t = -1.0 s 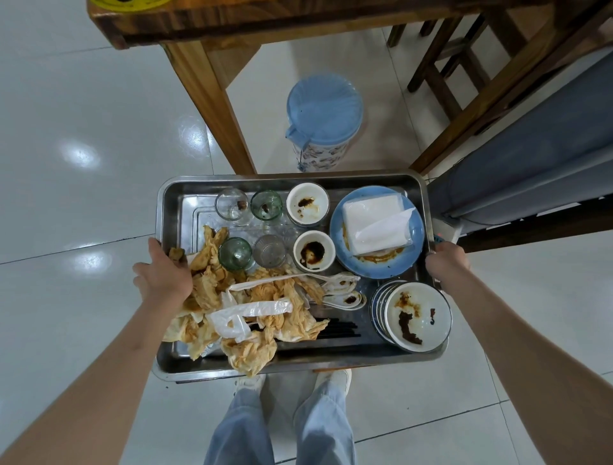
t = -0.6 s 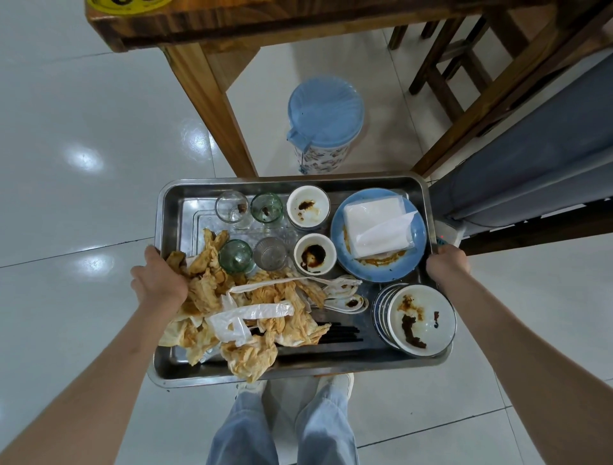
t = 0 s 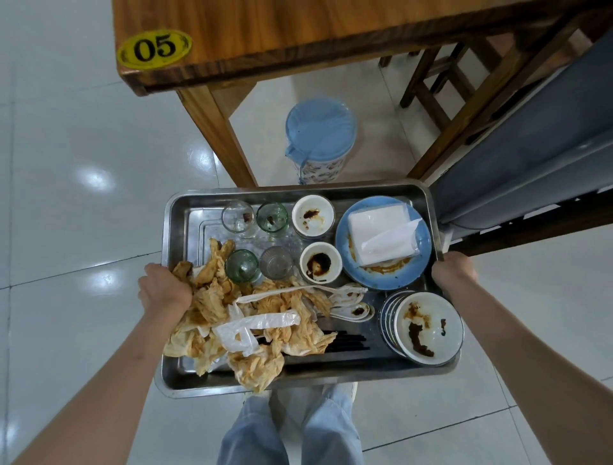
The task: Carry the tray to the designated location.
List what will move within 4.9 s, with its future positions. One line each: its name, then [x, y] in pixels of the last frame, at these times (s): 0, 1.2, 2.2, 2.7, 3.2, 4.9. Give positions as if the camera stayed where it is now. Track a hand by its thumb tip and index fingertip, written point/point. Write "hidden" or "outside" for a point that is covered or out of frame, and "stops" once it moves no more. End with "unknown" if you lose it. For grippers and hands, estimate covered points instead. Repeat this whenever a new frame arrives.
metal tray loaded with dirty dishes: [306, 286] outside outside outside outside outside
left hand: [177, 284]/[161, 275] [293, 325]/[276, 290] outside outside outside outside
right hand: [440, 269]/[438, 267] outside outside outside unknown

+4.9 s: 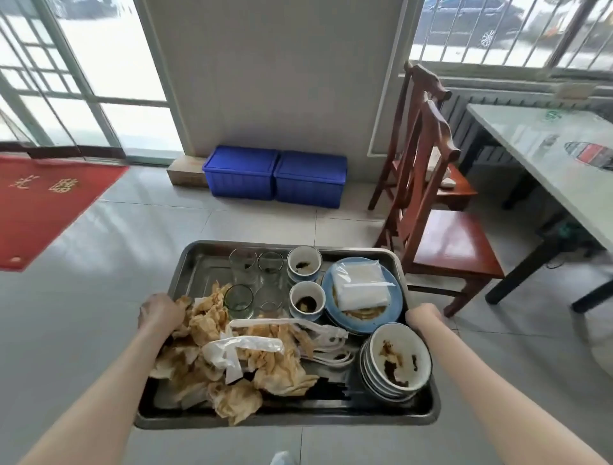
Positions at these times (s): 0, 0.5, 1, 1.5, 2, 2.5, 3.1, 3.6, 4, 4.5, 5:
metal tray loaded with dirty dishes: [290, 328] [294, 199] [290, 146] [288, 119] [294, 119] [300, 141] [303, 156] [307, 161] stops
left hand: [182, 307]/[168, 312] [222, 184]/[213, 188] [238, 136]/[230, 139] [245, 110]/[238, 112] [256, 113]/[255, 112] [266, 134]/[265, 134] [272, 149]/[271, 150] [276, 156]/[275, 156] [279, 160]/[280, 159] stops
right hand: [409, 310]/[409, 309] [368, 185]/[370, 192] [349, 140]/[351, 145] [336, 116]/[339, 122] [336, 120]/[339, 123] [337, 143]/[341, 145] [337, 156]/[338, 159] [340, 162]/[341, 165] [342, 165]/[342, 167] [341, 167]/[342, 169] [338, 160]/[340, 163]

